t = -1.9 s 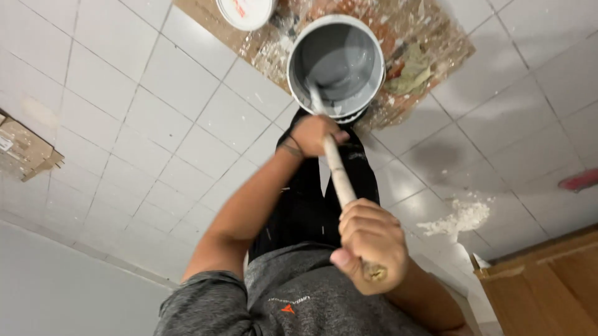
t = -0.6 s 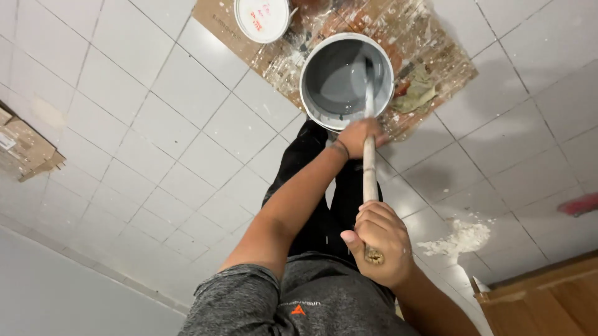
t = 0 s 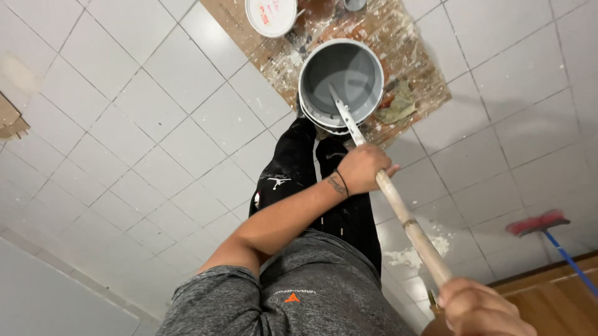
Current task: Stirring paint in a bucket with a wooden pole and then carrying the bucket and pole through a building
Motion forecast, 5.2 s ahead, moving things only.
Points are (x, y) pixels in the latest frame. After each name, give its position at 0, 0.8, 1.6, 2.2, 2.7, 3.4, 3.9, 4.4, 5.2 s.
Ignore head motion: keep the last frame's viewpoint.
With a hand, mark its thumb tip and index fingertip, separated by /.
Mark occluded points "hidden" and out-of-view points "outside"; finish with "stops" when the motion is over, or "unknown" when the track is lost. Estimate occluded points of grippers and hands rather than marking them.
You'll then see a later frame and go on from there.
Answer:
wooden stirring pole: (385, 183) (398, 223) (384, 221) (382, 231) (377, 223) (349, 247) (361, 246) (380, 253) (394, 267)
left hand: (399, 168)/(378, 175) (405, 203)/(389, 200) (394, 183)/(376, 181) (386, 192)/(381, 183) (390, 199)/(389, 181) (351, 215)/(356, 206) (358, 217)/(363, 207) (370, 220)/(375, 213) (384, 232)/(389, 224)
right hand: (452, 323)/outside outside outside outside (391, 319)/(384, 312) outside outside outside outside

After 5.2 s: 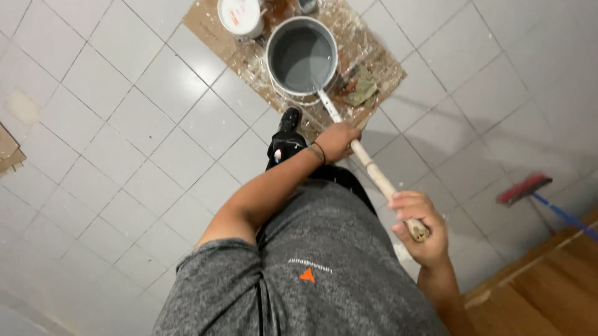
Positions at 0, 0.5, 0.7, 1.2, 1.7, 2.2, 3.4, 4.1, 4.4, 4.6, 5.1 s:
wooden stirring pole: (358, 148) (294, 63) (291, 64) (269, 52) (275, 41) (293, 28) (290, 35) (311, 52) (318, 48) (322, 45) (313, 54)
left hand: (354, 149)/(356, 139) (319, 71)/(308, 72) (314, 88)/(304, 90) (288, 80)/(280, 81) (291, 66)/(278, 67) (309, 53)/(297, 56) (296, 66)/(286, 66) (320, 80)/(312, 84) (323, 73)/(317, 72) (328, 68)/(320, 67) (322, 80)/(318, 80)
right hand: (392, 226)/(397, 217) (258, 81)/(276, 94) (271, 47)/(284, 70) (238, 36)/(251, 54) (248, 25)/(261, 45) (260, 13)/(270, 35) outside/(291, 15) (301, 11)/(312, 35) (305, 35)/(308, 57) (318, 34)/(321, 53) (286, 30)/(296, 48)

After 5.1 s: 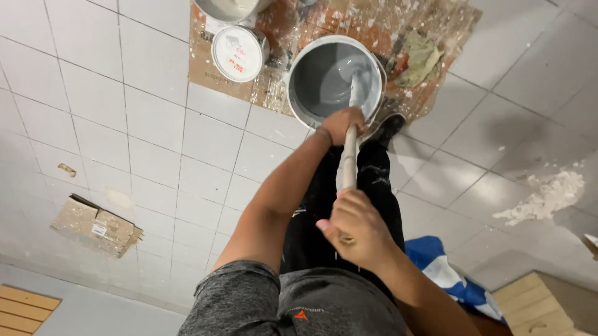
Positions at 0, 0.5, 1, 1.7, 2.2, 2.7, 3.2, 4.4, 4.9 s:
wooden stirring pole: (350, 145) (349, 155) (307, 142) (370, 138) (346, 145) (341, 174) (319, 161) (358, 213) (415, 257)
left hand: (366, 129)/(360, 130) (371, 140)/(358, 144) (325, 122)/(315, 125) (390, 125)/(378, 129) (372, 130)/(363, 139) (359, 156)/(350, 159) (334, 142)/(321, 144) (377, 179)/(361, 177) (419, 201)/(403, 200)
right hand: (317, 221)/(339, 232) (317, 230)/(344, 247) (281, 228)/(310, 230) (370, 215)/(390, 232) (305, 231)/(336, 249) (325, 257)/(348, 270) (312, 265)/(332, 273) outside outside

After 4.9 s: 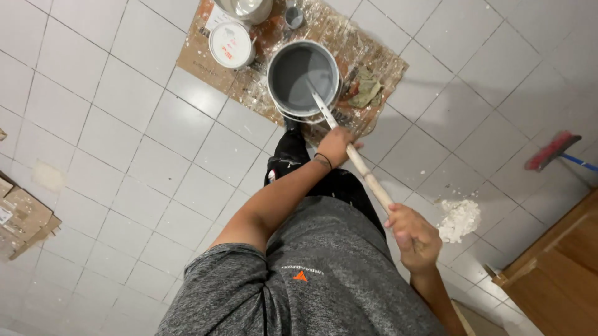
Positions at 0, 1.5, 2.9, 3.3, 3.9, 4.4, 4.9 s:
wooden stirring pole: (356, 158) (373, 175) (365, 174) (374, 174) (374, 170) (375, 164) hidden
left hand: (361, 145)/(350, 145) (366, 161)/(364, 159) (375, 161)/(361, 160) (376, 178)/(376, 173) (383, 189)/(386, 172) (299, 172)/(291, 164) (288, 200)/(282, 197)
right hand: (399, 232)/(393, 236) (427, 269)/(423, 271) (423, 279)/(417, 276) (429, 263)/(423, 243) (418, 231)/(420, 221) (426, 228)/(425, 218) unknown

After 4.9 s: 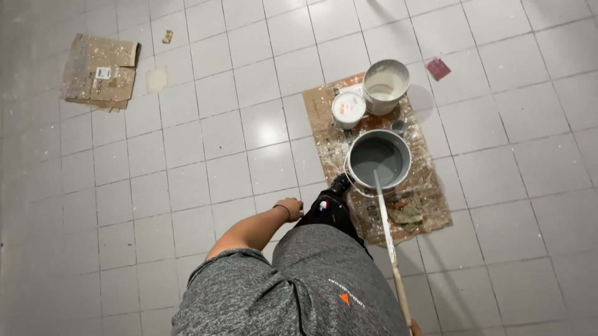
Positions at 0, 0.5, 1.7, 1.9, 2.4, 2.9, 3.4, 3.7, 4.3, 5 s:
wooden stirring pole: hidden hidden (375, 229) (371, 233) (389, 213) (401, 204) (394, 213) stops
white bucket of gray paint: (378, 161) (378, 161) (378, 161) (378, 161) (378, 161) (378, 161) (387, 163) (397, 145) (394, 155) (395, 155)
left hand: (304, 213)/(301, 209) (298, 204)/(296, 203) (342, 205)/(345, 202) (341, 198)/(344, 198) (346, 200)/(349, 196) (350, 147)/(351, 142) (345, 136)/(349, 129) (373, 163)/(380, 155) (377, 163)/(375, 160) (379, 168)/(377, 166)

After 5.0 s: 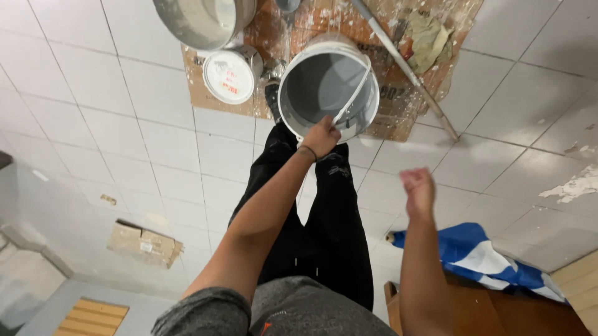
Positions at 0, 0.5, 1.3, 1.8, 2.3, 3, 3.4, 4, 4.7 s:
white bucket of gray paint: (329, 93) (332, 97) (291, 180) (206, 94) (191, 71) (184, 63) (176, 61) stops
left hand: (337, 133)/(333, 127) (340, 127)/(334, 132) (294, 280)/(269, 290) (213, 156)/(207, 165) (194, 116)/(187, 129) (215, 119)/(213, 121) (200, 112)/(203, 115) stops
right hand: (417, 171)/(412, 174) (414, 253)/(407, 251) (363, 122)/(349, 127) (320, 106)/(316, 116) (331, 125)/(330, 133) (320, 131)/(319, 141) (317, 132)/(317, 144) (319, 137)/(318, 147) (316, 139)/(314, 148)

